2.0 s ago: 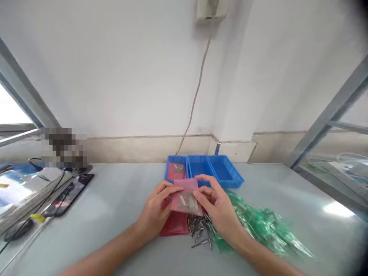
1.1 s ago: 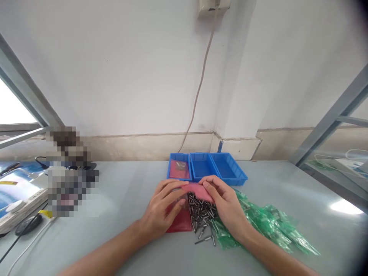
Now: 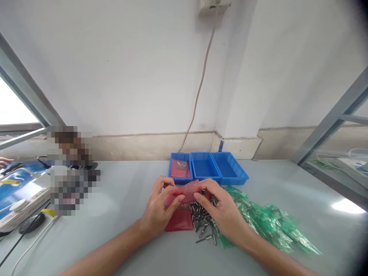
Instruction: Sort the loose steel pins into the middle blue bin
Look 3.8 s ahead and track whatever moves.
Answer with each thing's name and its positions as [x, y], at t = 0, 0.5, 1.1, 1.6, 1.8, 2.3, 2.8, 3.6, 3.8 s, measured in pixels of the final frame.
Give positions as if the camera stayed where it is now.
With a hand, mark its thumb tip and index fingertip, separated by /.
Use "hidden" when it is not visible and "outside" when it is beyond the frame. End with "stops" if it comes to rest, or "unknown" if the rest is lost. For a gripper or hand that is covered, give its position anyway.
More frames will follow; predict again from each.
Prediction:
pink plastic bag of small parts: [184, 192] [194, 197] [193, 186] [192, 189] [190, 191] [190, 192] [190, 194] [190, 199] [191, 201]
left hand: [180, 194]/[178, 197] [183, 201]/[189, 200] [182, 197]/[189, 194] [184, 199]/[181, 200] [184, 197]/[175, 193] [184, 198]/[184, 191] [185, 200]/[186, 198] [185, 202]/[186, 200] [185, 203]/[188, 201]
right hand: [196, 192]/[194, 196] [199, 185]/[199, 187] [199, 189]/[195, 190] [193, 195]/[192, 197] [194, 196]/[192, 198] [195, 196]/[191, 197] [193, 198]/[186, 197] [193, 198]/[189, 201] [193, 197]/[191, 203]

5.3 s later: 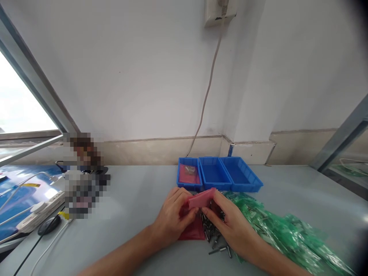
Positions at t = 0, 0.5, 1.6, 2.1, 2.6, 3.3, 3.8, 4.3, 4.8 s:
pink plastic bag of small parts: [201, 199] [199, 201] [199, 208] [199, 199] [199, 204] stops
right hand: [204, 205]/[207, 212] [204, 207]/[202, 211] [202, 210]/[198, 216] [205, 204]/[204, 208] [206, 203]/[205, 212] [205, 204]/[205, 214] [205, 204]/[206, 212] [207, 203]/[210, 216] [205, 206]/[202, 213]

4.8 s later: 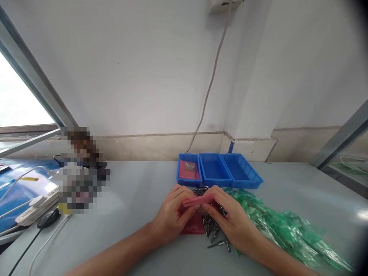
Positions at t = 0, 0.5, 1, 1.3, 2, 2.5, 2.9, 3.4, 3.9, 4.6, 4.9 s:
pink plastic bag of small parts: [198, 201] [200, 200] [201, 197] [202, 197] [201, 192] [201, 194] [201, 193] [200, 192] [198, 193] [199, 196] [201, 195]
left hand: [197, 203]/[200, 206] [197, 201]/[197, 204] [190, 196]/[187, 177] [189, 197]/[194, 188] [186, 195]/[197, 186] [183, 196]/[196, 190] [190, 197]/[194, 194] [190, 194]/[192, 194] [182, 193]/[196, 188] [189, 196]/[192, 196] [192, 197]/[190, 193]
right hand: [205, 201]/[202, 209] [205, 201]/[199, 206] [207, 193]/[204, 193] [211, 189]/[215, 192] [216, 190]/[207, 188] [212, 195]/[206, 193] [209, 194]/[206, 197] [207, 194]/[205, 199] [214, 190]/[208, 186] [209, 193]/[204, 197] [210, 191]/[208, 199]

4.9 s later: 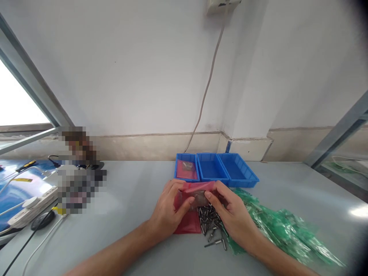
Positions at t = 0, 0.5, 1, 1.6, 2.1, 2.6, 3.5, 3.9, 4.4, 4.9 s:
pink plastic bag of small parts: [198, 194] [202, 193] [186, 175] [190, 170] stops
pink plastic bag of small parts: [188, 219] [188, 219] [188, 219] [188, 219] [188, 219] [188, 219] [191, 221] [206, 198] [204, 200] [209, 204]
left hand: [190, 196]/[188, 193] [193, 202]/[197, 198] [176, 180]/[181, 176] [184, 184]/[185, 168] [183, 186]/[188, 174] [182, 188]/[185, 171] [184, 187]/[183, 169] [177, 197]/[190, 183] [192, 195]/[191, 199] [183, 200]/[199, 189]
right hand: [207, 190]/[205, 198] [211, 186]/[217, 206] [211, 186]/[206, 187] [210, 188]/[205, 191] [201, 201]/[195, 206] [200, 203]/[192, 203] [200, 212]/[195, 214] [208, 193]/[210, 200] [207, 193]/[213, 204] [209, 190]/[211, 190]

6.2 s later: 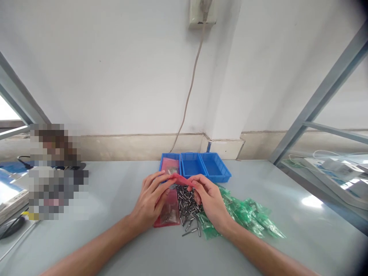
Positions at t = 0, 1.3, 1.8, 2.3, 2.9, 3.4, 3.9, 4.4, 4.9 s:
pink plastic bag of small parts: [181, 181] [179, 186] [181, 187] [181, 182] [170, 186] [170, 191] [172, 190] [173, 177] [170, 167]
left hand: [165, 190]/[175, 180] [167, 190]/[170, 191] [168, 192]/[176, 190] [163, 195]/[176, 185] [165, 185]/[168, 185] [165, 184]/[163, 183] [167, 185]/[170, 187] [167, 184]/[171, 180] [168, 178]/[169, 167]
right hand: [191, 178]/[189, 185] [188, 183]/[186, 188] [189, 180]/[188, 184] [191, 181]/[191, 187] [184, 192]/[180, 189] [184, 191]/[181, 194] [182, 193]/[177, 194] [182, 194]/[181, 173] [182, 193]/[183, 172]

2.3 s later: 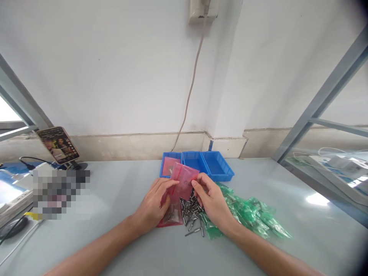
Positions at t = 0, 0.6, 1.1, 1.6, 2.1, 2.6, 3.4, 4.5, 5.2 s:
pink plastic bag of small parts: [183, 181] [172, 186] [172, 191] [174, 190] [174, 177] [172, 166] stops
left hand: [165, 194]/[178, 184] [167, 185]/[169, 184] [167, 183]/[164, 182] [169, 185]/[171, 186] [169, 183]/[172, 179] [169, 177]/[170, 166] [169, 184]/[172, 173] [169, 185]/[172, 173] [166, 184]/[171, 172]
right hand: [193, 180]/[193, 186] [186, 191]/[182, 189] [187, 191]/[183, 193] [184, 193]/[179, 194] [184, 193]/[183, 172] [184, 192]/[185, 171] [183, 202]/[177, 195] [182, 200]/[181, 204] [178, 208]/[169, 202]

